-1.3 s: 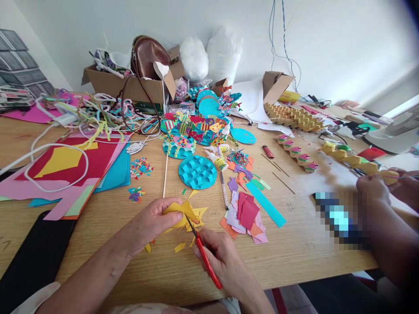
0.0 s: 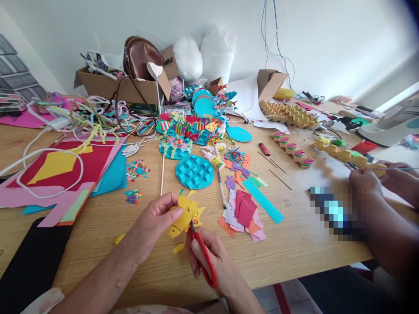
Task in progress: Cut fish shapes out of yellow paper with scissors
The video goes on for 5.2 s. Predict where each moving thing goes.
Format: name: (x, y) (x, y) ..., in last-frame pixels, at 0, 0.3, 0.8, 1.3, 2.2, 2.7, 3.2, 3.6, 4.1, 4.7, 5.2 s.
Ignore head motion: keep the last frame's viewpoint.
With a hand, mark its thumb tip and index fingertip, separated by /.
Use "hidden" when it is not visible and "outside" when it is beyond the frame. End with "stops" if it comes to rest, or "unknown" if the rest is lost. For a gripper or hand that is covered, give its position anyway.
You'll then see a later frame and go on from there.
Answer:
red-handled scissors: (200, 249) (204, 252) (206, 257) (206, 257) (205, 262) (205, 262) (207, 265) (207, 267) (209, 269) (209, 269) (208, 264)
yellow paper fish: (183, 216) (187, 221) (190, 223) (190, 222) (193, 224) (194, 224) (195, 228) (195, 229) (195, 234) (194, 239) (190, 233)
left hand: (186, 210)/(186, 211) (186, 214)/(190, 211) (190, 214)/(191, 215) (191, 211)/(189, 219) (190, 213)/(185, 222) (190, 213)/(183, 222) (193, 218)/(190, 225) (191, 216)/(187, 226) (195, 217)/(187, 229) (196, 221)/(187, 232) (191, 220)/(190, 226)
right hand: (191, 236)/(194, 258) (193, 235)/(192, 258) (191, 233)/(181, 250) (191, 232)/(187, 254) (190, 235)/(176, 247) (191, 234)/(189, 256) (191, 233)/(176, 244) (193, 235)/(176, 246) (192, 235)/(178, 253) (193, 236)/(181, 257) (197, 244)/(199, 267)

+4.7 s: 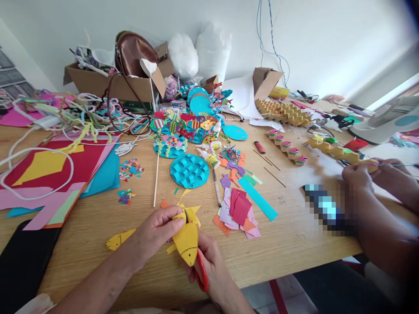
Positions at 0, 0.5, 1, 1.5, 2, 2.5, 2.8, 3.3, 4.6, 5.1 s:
red-handled scissors: (202, 269) (201, 263) (214, 233) (211, 244) (222, 209) (211, 189) (203, 183) (198, 180) (185, 220) (184, 220)
yellow paper fish: (186, 238) (182, 233) (179, 224) (164, 212) (170, 216) (177, 202) (164, 180) (157, 181) (146, 176) (148, 178)
left hand: (188, 221)/(179, 232) (184, 219)/(183, 225) (179, 216)/(174, 214) (165, 199)/(165, 199) (177, 203)/(179, 200) (168, 191)/(170, 185) (174, 186)/(174, 191) (173, 188)/(172, 194) (169, 177)/(170, 183) (169, 178)/(172, 184)
right hand: (186, 236)/(173, 257) (189, 244)/(192, 266) (197, 235)/(207, 243) (201, 237)/(202, 258) (200, 216)/(205, 216) (192, 200)/(196, 194) (180, 185)/(188, 181) (174, 182)/(182, 179) (168, 212)/(181, 229) (167, 211)/(180, 228)

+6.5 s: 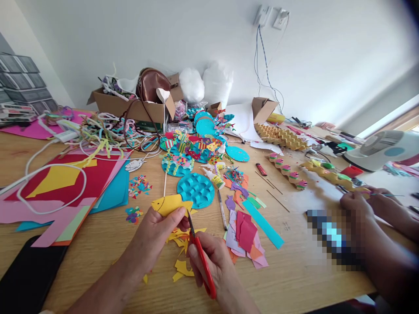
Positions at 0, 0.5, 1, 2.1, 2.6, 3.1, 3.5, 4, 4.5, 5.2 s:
red-handled scissors: (200, 253) (198, 254) (197, 255) (215, 216) (208, 217) (210, 228) (207, 250) (206, 252) (204, 255) (206, 258)
yellow paper fish: (170, 204) (168, 205) (167, 206) (174, 214) (185, 225) (176, 232) (175, 233) (178, 234) (181, 238) (183, 240)
left hand: (186, 209)/(188, 218) (185, 210)/(186, 219) (183, 213)/(185, 219) (191, 219)/(190, 226) (183, 217)/(187, 218) (186, 216)/(183, 224) (185, 212)/(182, 220) (187, 215)/(184, 220) (189, 216)/(184, 224) (191, 217)/(185, 227)
right hand: (186, 241)/(194, 264) (183, 244)/(195, 269) (181, 247)/(195, 268) (192, 222)/(199, 215) (199, 223)/(200, 222) (196, 224)/(204, 233) (190, 246)/(204, 260) (187, 246)/(200, 260) (186, 243)/(196, 261) (188, 243)/(195, 263)

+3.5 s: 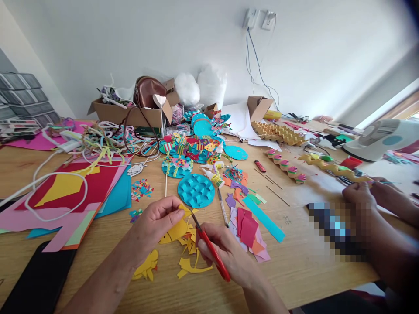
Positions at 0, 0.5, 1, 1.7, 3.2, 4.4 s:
red-handled scissors: (208, 244) (207, 247) (205, 249) (207, 252) (207, 257) (210, 264)
yellow paper fish: (177, 229) (179, 230) (183, 234) (184, 236) (183, 242) (178, 255)
left hand: (185, 209)/(183, 218) (187, 212)/(184, 217) (188, 213)/(185, 221) (191, 214)/(186, 224) (190, 220)/(185, 228) (193, 235)/(183, 241)
right hand: (191, 242)/(206, 254) (189, 242)/(202, 254) (187, 239)/(198, 256) (189, 239)/(197, 258) (192, 244)/(201, 266) (193, 259)/(211, 278)

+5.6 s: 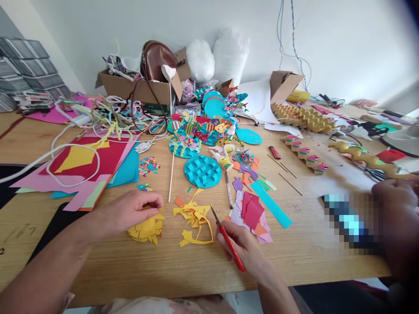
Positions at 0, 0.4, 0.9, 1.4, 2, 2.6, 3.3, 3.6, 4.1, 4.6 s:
red-handled scissors: (227, 239) (222, 245) (220, 249) (236, 248) (273, 222) (263, 213) stops
yellow paper fish: hidden (149, 229) (151, 225) (147, 218) hidden hidden hidden hidden hidden hidden
small red paper piece: (253, 213) (253, 213) (253, 213) (253, 213) (256, 212) (250, 212) (248, 213) (247, 215) (246, 217) (246, 218)
right hand: (212, 233)/(225, 248) (211, 238)/(222, 252) (211, 240)/(217, 253) (222, 243)/(229, 247) (264, 219)/(262, 219) (260, 215)/(259, 208) stops

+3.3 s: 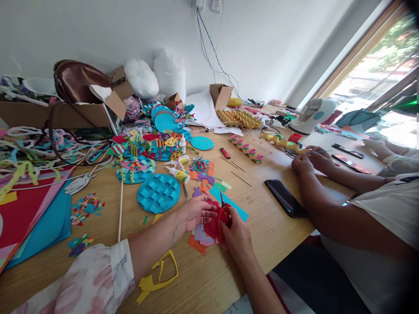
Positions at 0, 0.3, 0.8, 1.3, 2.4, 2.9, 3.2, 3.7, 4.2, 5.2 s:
red-handled scissors: (223, 218) (223, 216) (223, 216) (224, 215) (227, 221) (236, 225) (197, 227) (158, 220) (152, 214) (147, 227)
small red paper piece: (213, 222) (213, 223) (213, 225) (213, 227) (213, 231) (208, 220) (176, 223) (126, 219) (115, 217) (108, 228)
left hand: (217, 208)/(216, 202) (220, 205)/(221, 206) (222, 205)/(221, 203) (225, 206)/(224, 204) (226, 216)/(224, 211) (206, 207)/(208, 207) (166, 212)/(162, 215) (124, 220)/(126, 214) (113, 224)/(116, 226) (130, 235)/(125, 245)
right hand: (222, 220)/(220, 211) (222, 219)/(220, 210) (222, 220)/(220, 211) (222, 219)/(221, 210) (223, 215)/(223, 211) (219, 225)/(220, 215) (174, 234)/(184, 217) (128, 238)/(146, 217) (123, 231)/(140, 211) (116, 238)/(136, 222)

